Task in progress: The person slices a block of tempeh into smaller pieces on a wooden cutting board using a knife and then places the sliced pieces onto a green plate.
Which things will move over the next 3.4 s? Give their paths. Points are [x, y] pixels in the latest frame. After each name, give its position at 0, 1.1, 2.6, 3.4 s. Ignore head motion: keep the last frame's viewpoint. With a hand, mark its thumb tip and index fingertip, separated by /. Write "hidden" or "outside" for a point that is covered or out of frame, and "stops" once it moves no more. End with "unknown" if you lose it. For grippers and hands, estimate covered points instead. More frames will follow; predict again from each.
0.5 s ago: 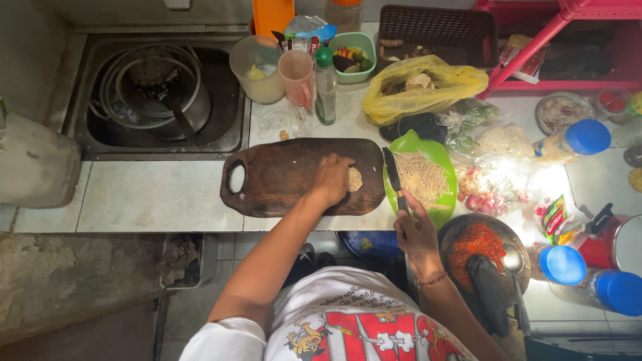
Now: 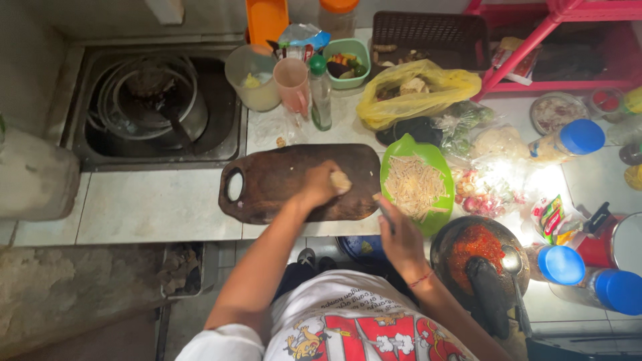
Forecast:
black-handled kitchen knife: [384, 210] [352, 186] stops
small round piece of tempeh: [340, 182] [307, 194] stops
left hand: [342, 189]/[336, 173] [419, 285]/[429, 279] outside outside
right hand: [381, 219]/[382, 198] [459, 321]/[467, 311] outside outside

